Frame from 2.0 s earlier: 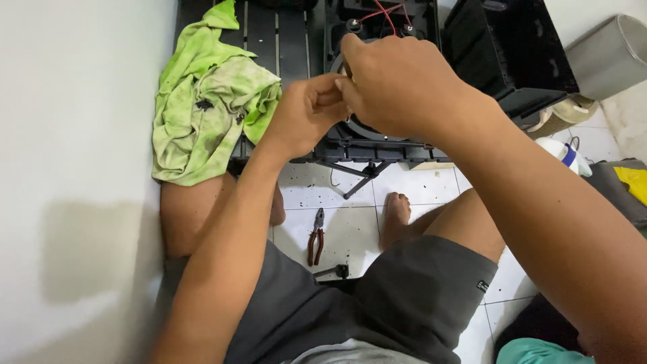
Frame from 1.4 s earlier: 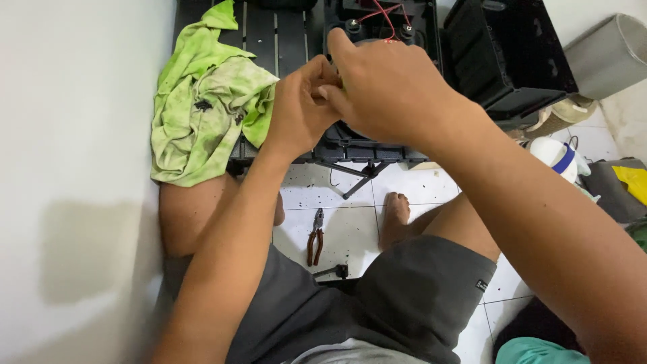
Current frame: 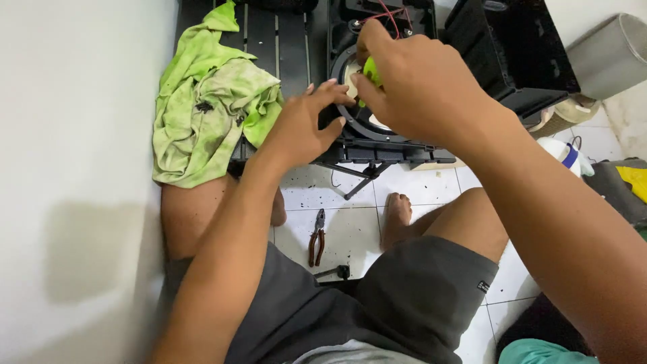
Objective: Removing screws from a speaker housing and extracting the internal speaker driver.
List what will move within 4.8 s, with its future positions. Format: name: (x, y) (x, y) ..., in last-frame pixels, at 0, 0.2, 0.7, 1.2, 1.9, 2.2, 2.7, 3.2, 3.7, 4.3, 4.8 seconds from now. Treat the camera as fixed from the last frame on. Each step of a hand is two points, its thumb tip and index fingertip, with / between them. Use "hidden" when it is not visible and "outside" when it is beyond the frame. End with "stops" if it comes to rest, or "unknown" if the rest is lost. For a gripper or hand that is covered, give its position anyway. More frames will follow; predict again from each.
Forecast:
green screwdriver: (370, 73) (380, 71) (390, 72) (386, 82) (375, 96) (393, 82) (417, 24) (382, 9) (370, 22) (369, 21) (364, 40)
round speaker driver with cream cone: (382, 91) (382, 91) (382, 91) (382, 91) (382, 91) (382, 91) (382, 91) (382, 90) (381, 100) (384, 109) (381, 112)
black speaker housing panel with grille: (384, 73) (384, 73) (384, 73) (384, 73) (384, 73) (384, 73) (386, 78) (382, 78) (380, 83) (383, 90) (381, 93)
small black screw: hidden hidden (351, 112) (275, 82) (230, 120) hidden hidden hidden hidden hidden hidden
left hand: (337, 123)/(349, 105) (342, 125)/(347, 113) (351, 121)/(343, 114) (269, 94)/(274, 83) (220, 124)/(229, 114) (222, 99)/(228, 84) (332, 75)/(317, 59) (331, 81)/(324, 71) (330, 89)/(323, 79) (332, 93)/(331, 87) (323, 58)/(318, 70)
right hand: (362, 76)/(372, 48) (370, 72)/(380, 44) (381, 70)/(393, 39) (374, 76)/(387, 55) (371, 86)/(384, 65) (390, 73)/(403, 52) (410, 18)/(426, 8) outside (360, 5)/outside (361, 23)/(369, 6) (358, 6)/(391, 17)

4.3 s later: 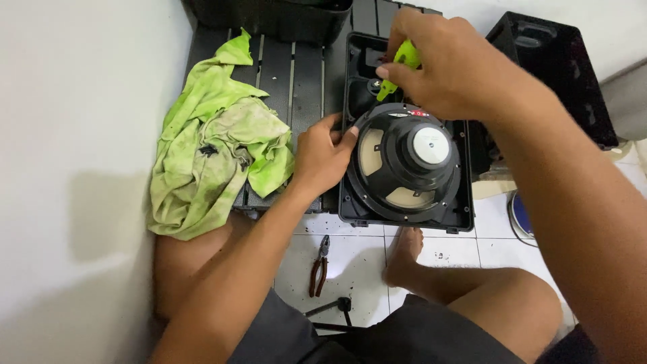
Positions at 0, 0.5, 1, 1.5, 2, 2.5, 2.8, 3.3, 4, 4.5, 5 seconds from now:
green screwdriver: (397, 69) (390, 85) (377, 86) (379, 86) (371, 84) (368, 89) (371, 82) (371, 77) (375, 71) (369, 75) (364, 79)
left hand: (351, 135)/(350, 125) (344, 105)/(337, 114) (369, 108)/(377, 89) (372, 108)/(368, 105) (366, 108)/(362, 99) (369, 113)/(364, 100) (367, 103)/(372, 85) (373, 104)/(367, 83) (372, 105)/(373, 94) (376, 104)/(364, 90) (372, 105)/(366, 87)
right hand: (388, 70)/(399, 53) (386, 51)/(421, 63) (372, 58)/(395, 59) (373, 60)/(392, 63) (359, 61)/(383, 64) (360, 72)/(377, 56) (365, 65)/(381, 61) (368, 80)/(370, 67) (366, 77)/(382, 68) (352, 68)/(386, 60) (366, 83)/(362, 69)

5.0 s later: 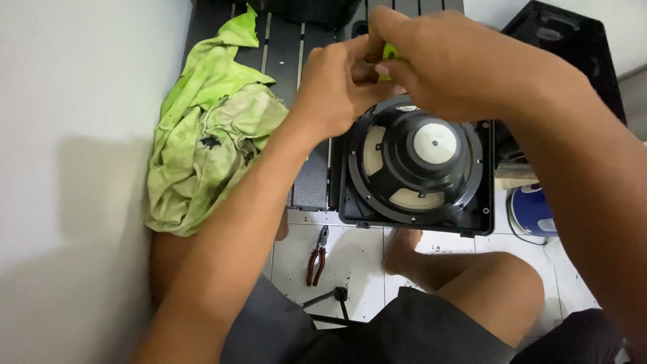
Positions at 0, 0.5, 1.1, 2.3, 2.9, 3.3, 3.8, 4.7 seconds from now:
green screwdriver: (388, 61) hidden hidden (400, 55) (421, 55) (404, 50) (397, 52) (394, 47)
left hand: (394, 90)/(390, 69) (390, 88)/(386, 78) (392, 88)/(370, 83) (399, 84)/(384, 81) (408, 92)/(397, 81) (399, 89)/(399, 73) (403, 88)/(386, 77) (396, 86)/(387, 79)
right hand: (391, 66)/(388, 49) (385, 52)/(404, 49) (375, 64)/(407, 51) (379, 57)/(411, 37) (398, 61)/(430, 29) (399, 69)/(406, 34) (394, 60)/(411, 36) (393, 59)/(403, 38)

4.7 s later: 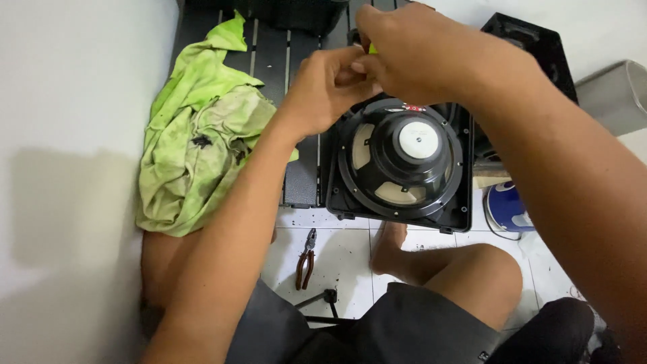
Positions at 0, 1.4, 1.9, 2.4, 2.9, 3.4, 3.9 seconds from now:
green screwdriver: (373, 52) (378, 55) (372, 62) (384, 53) (391, 54) (377, 57) hidden
left hand: (376, 88)/(368, 81) (383, 89)/(371, 83) (383, 84)/(369, 72) (384, 91)/(374, 81) (387, 93)/(382, 83) (384, 92)/(375, 76) (386, 92)/(377, 81)
right hand: (373, 63)/(382, 43) (372, 58)/(385, 45) (360, 49)/(390, 47) (369, 68)/(385, 39) (391, 71)/(388, 60) (365, 69)/(386, 56) (368, 58)/(400, 45)

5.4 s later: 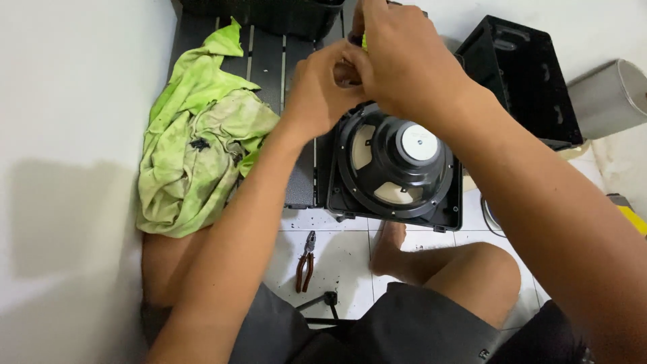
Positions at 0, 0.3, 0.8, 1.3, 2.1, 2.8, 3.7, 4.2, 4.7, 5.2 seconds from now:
green screwdriver: (365, 44) (364, 55) (382, 55) (411, 65) (467, 92) (521, 123) (465, 199) (480, 186) (500, 189) (493, 164)
round speaker driver with cream cone: (397, 157) (397, 157) (397, 157) (397, 157) (397, 157) (397, 157) (407, 164) (414, 158) (422, 146) (414, 55)
small black screw: hidden hidden hidden (373, 105) (253, 106) hidden hidden hidden hidden hidden
left hand: (370, 92)/(367, 78) (361, 94)/(362, 80) (355, 108)/(365, 93) (365, 110)/(363, 107) (245, 114)/(248, 105) (378, 138)/(364, 95) (389, 193)/(417, 121) (401, 188)/(425, 114) (416, 167)/(437, 95) (389, 77)/(394, 47)
right hand: (352, 51)/(364, 31) (358, 66)/(369, 38) (389, 70)/(381, 37) (411, 69)/(416, 47) (485, 89)/(498, 78) (553, 105)/(565, 86) (445, 158)/(446, 188) (459, 146)/(451, 173) (499, 115)/(469, 160) (485, 113)/(474, 94)

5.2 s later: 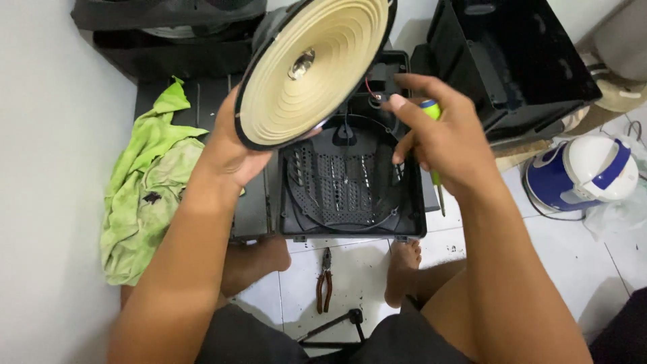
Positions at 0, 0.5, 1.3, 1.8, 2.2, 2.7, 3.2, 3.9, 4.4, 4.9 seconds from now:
green screwdriver: (434, 152) (395, 145) (380, 142) (369, 154) (369, 157) (367, 165) (411, 134) (408, 140) (427, 132) (415, 141)
round speaker driver with cream cone: (313, 67) (289, 71) (274, 68) (260, 84) (261, 86) (267, 86) (357, 10) (339, 22) (399, 3) (360, 35)
left hand: (267, 103)/(288, 67) (239, 97)/(272, 83) (224, 107)/(253, 87) (234, 144)/(251, 116) (236, 157)/(248, 117) (231, 143)/(254, 115) (261, 134)/(267, 107) (294, 156)/(290, 130) stops
right hand: (396, 102)/(396, 82) (365, 89)/(362, 88) (365, 67)/(353, 80) (338, 97)/(331, 94) (334, 107)/(330, 102) (333, 108)/(329, 109) (424, 46)/(403, 37) (423, 54)/(405, 50) (462, 42)/(437, 22) (415, 63)/(414, 70)

